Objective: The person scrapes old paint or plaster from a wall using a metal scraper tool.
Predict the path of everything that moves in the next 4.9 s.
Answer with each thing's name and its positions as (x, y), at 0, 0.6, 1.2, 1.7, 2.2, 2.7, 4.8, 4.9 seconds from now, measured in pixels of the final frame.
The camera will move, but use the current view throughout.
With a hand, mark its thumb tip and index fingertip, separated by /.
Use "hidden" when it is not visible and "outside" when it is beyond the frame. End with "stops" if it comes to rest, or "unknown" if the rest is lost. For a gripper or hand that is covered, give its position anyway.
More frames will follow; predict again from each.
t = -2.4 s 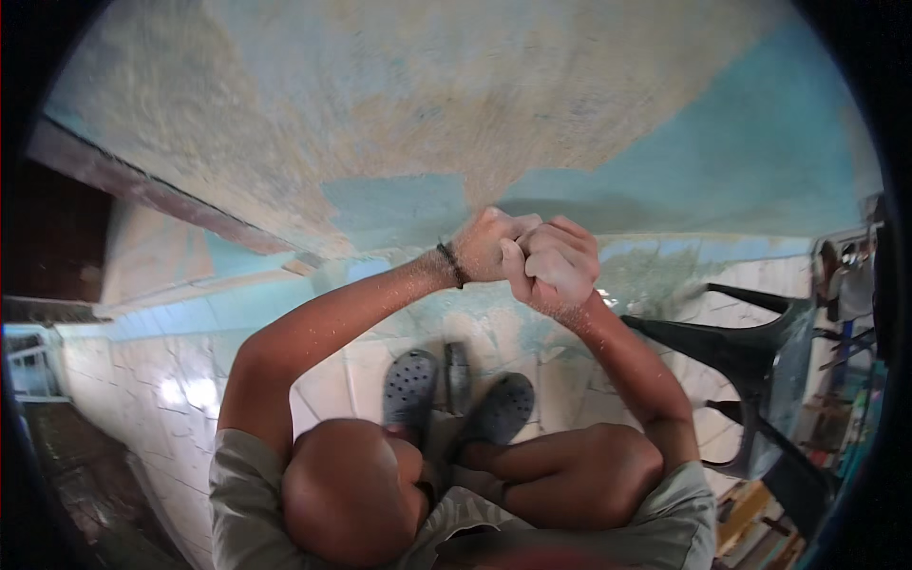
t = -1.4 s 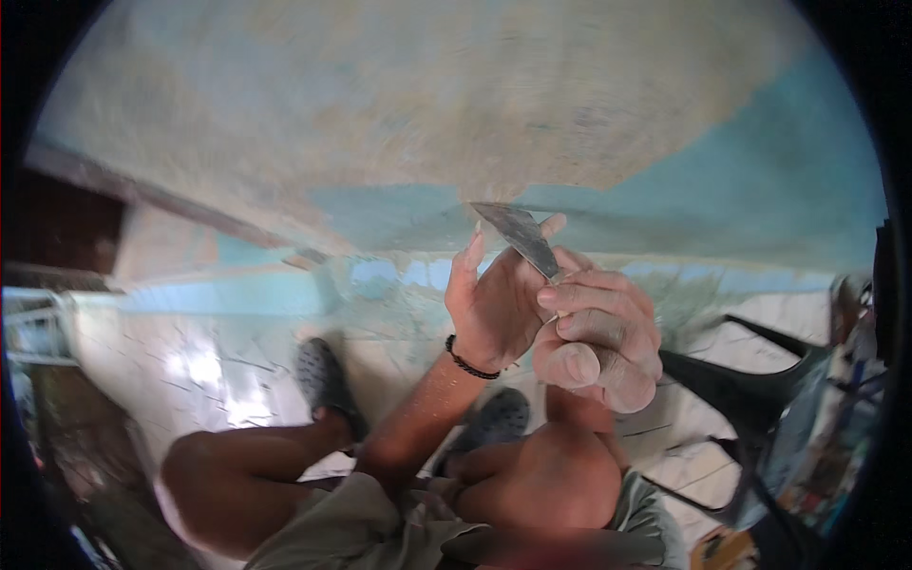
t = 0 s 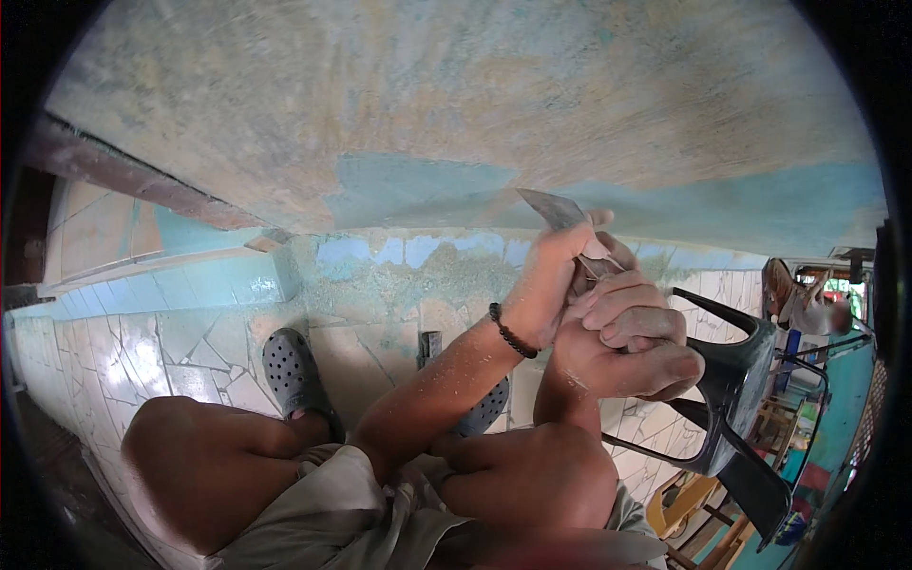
metal scraper with cream handle: (591, 256) (544, 254) (531, 247) (542, 263) (546, 267) (542, 259) (537, 263) (532, 265)
left hand: (595, 238)/(614, 227) (546, 242)/(567, 231) (535, 238)/(561, 230) (538, 247)/(563, 237) (536, 247)/(564, 226) (527, 243)/(564, 235) (535, 246)/(564, 228) (532, 246)/(560, 227)
right hand: (667, 355)/(630, 332) (590, 328)/(578, 316) (563, 287)/(549, 297) (578, 339)/(563, 325) (581, 356)/(554, 337) (562, 297)/(554, 317) (555, 325)/(543, 325) (558, 336)/(543, 332)

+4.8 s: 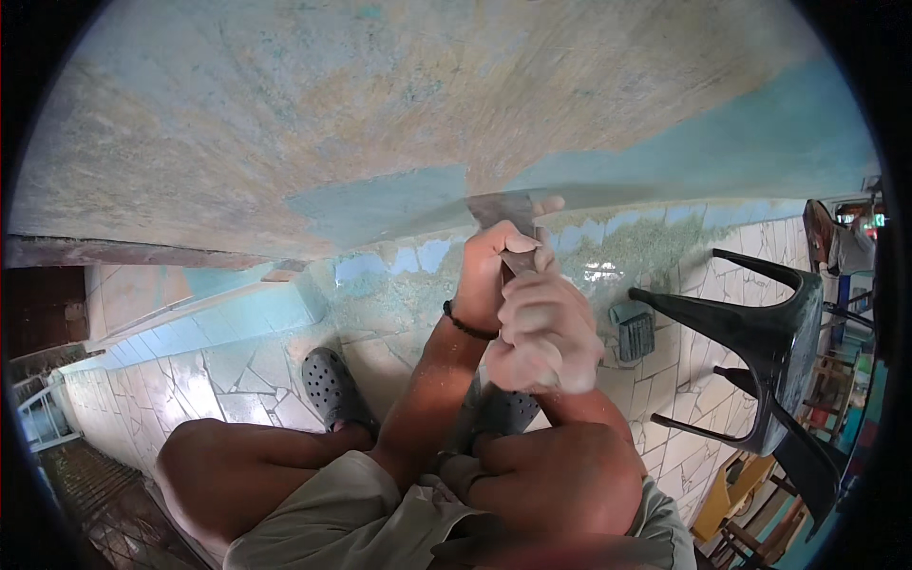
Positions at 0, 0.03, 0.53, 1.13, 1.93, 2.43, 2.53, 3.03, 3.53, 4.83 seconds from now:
metal scraper with cream handle: (517, 256) (511, 261) (494, 255) (507, 256) (493, 264) (502, 258) (507, 250) (509, 254) (505, 254) (519, 256)
left hand: (520, 237)/(556, 211) (515, 238)/(550, 210) (518, 233)/(549, 210) (513, 235)/(547, 211) (501, 239)/(544, 205) (508, 237)/(548, 206) (507, 232)/(545, 208) (512, 236)/(548, 213) (504, 239)/(541, 218) (515, 241)/(543, 230)
right hand: (526, 326)/(524, 325) (529, 338)/(523, 333) (522, 328)/(524, 316) (526, 317)/(515, 328) (510, 372)/(512, 341) (524, 342)/(515, 326) (513, 309)/(512, 310) (519, 307)/(514, 318) (492, 305)/(503, 319) (532, 302)/(529, 307)

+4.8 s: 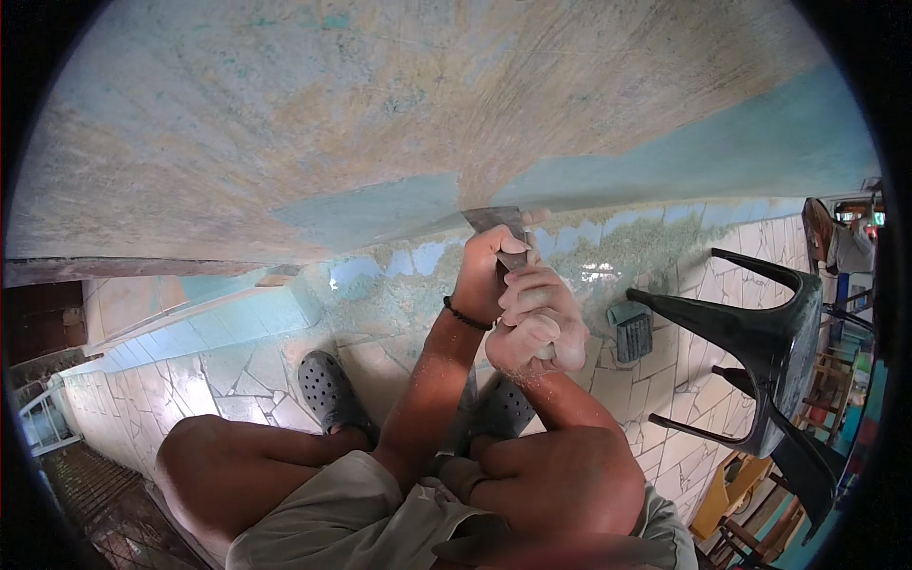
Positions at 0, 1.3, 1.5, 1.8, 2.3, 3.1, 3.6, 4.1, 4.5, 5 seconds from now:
metal scraper with cream handle: (510, 256) (492, 251) (505, 268) (479, 277) (452, 294) (437, 279) (435, 281) (436, 281) (430, 270) (435, 283)
left hand: (507, 241)/(535, 229) (494, 238)/(502, 248) (490, 236)/(496, 251) (480, 236)/(480, 256) (449, 243)/(471, 253) (421, 234)/(434, 243) (429, 235)/(441, 234) (419, 244)/(448, 241) (428, 235)/(437, 242) (438, 242)/(445, 248)
right hand: (523, 307)/(520, 310) (504, 280)/(492, 293) (520, 282)/(512, 280) (502, 281)/(485, 277) (459, 300)/(443, 294) (453, 276)/(443, 288) (449, 277)/(436, 283) (444, 282)/(431, 293) (435, 276)/(424, 289) (444, 283)/(435, 292)

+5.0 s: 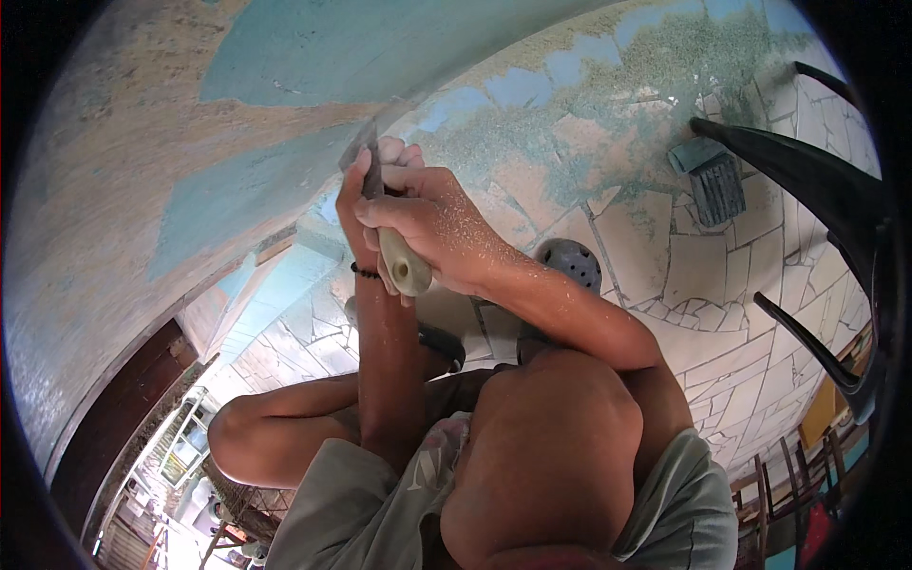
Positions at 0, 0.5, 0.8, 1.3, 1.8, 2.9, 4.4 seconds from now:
metal scraper with cream handle: (376, 199) (369, 210) (384, 191) (390, 185) (401, 180) stops
left hand: (367, 150)/(387, 149) (356, 156)/(376, 163) (366, 146)/(393, 136) (375, 137)/(403, 133) (379, 138)/(404, 129) (385, 140)/(409, 131) (392, 138)/(413, 133)
right hand: (373, 203)/(374, 213) (364, 218)/(366, 225) (371, 199)/(371, 203) (373, 194)/(377, 202) (385, 185)/(386, 196) (393, 181)/(393, 191) (401, 185)/(399, 195)

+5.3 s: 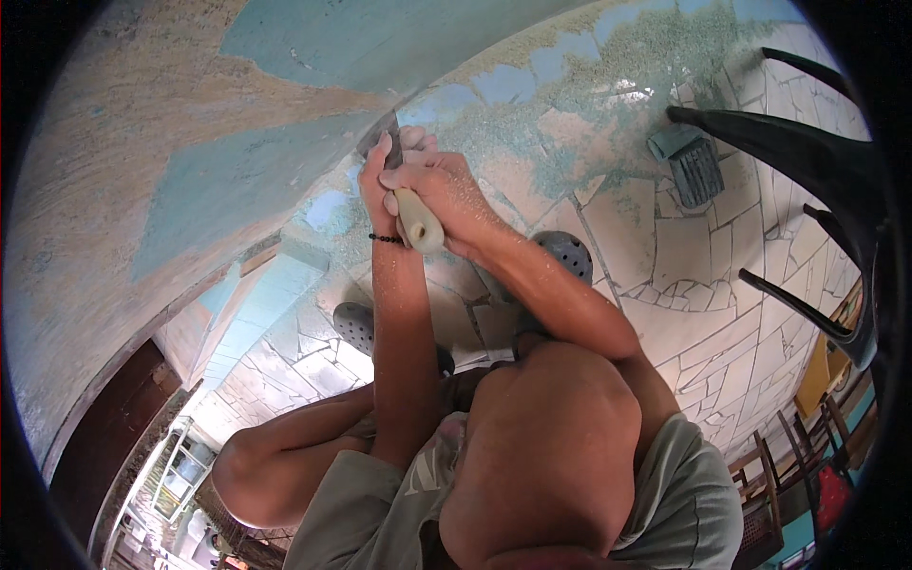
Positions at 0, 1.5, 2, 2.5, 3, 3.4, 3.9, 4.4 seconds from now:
metal scraper with cream handle: (399, 177) (475, 149) (635, 63) (606, 64) (586, 102) (584, 78) (594, 73) (499, 136)
left hand: (383, 136)/(404, 130) (429, 128)/(451, 126) (447, 135)/(467, 128) (448, 134)/(467, 128) (447, 137)/(467, 128) (449, 136)/(468, 130) (447, 138)/(465, 129) (428, 137)/(436, 121)
right hand: (394, 170)/(393, 184) (479, 133)/(472, 145) (629, 78)/(635, 63) (596, 73)/(607, 52) (600, 122)/(591, 93) (582, 106)/(583, 77) (593, 98)/(600, 90) (531, 141)/(522, 109)

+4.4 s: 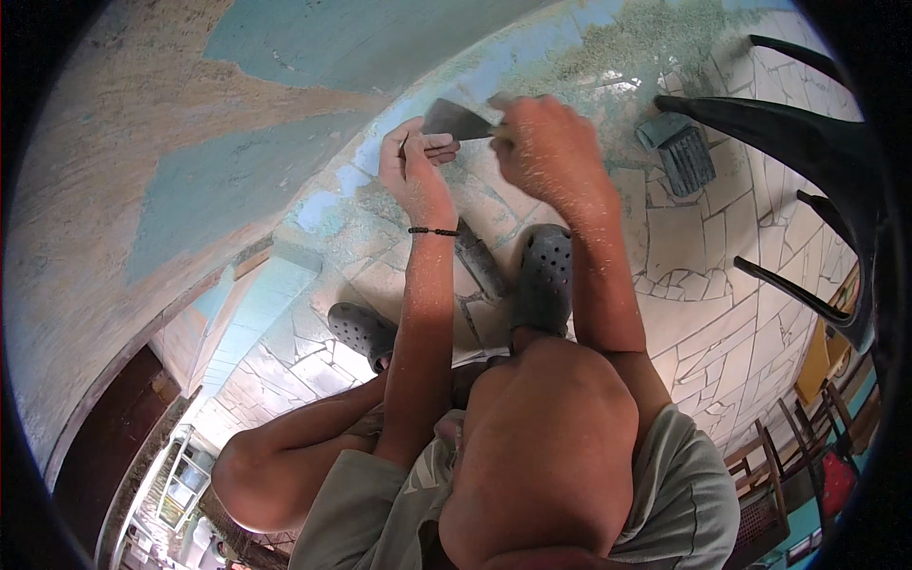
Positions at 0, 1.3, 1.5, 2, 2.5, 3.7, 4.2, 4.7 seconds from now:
metal scraper with cream handle: (487, 130) (545, 70) (523, 85) (499, 97) (462, 131) (442, 136) (465, 129) (484, 114)
left hand: (417, 134)/(425, 117) (396, 142)/(398, 127) (397, 139)/(398, 124) (399, 141)/(403, 123) (382, 145)/(394, 128) (373, 147)/(385, 129) stops
right hand: (520, 133)/(510, 102) (561, 86)/(566, 84) (533, 108)/(538, 105) (512, 113)/(515, 111) (493, 135)/(493, 132) (434, 149)/(449, 141) (450, 129)/(469, 130) (472, 111)/(489, 112)

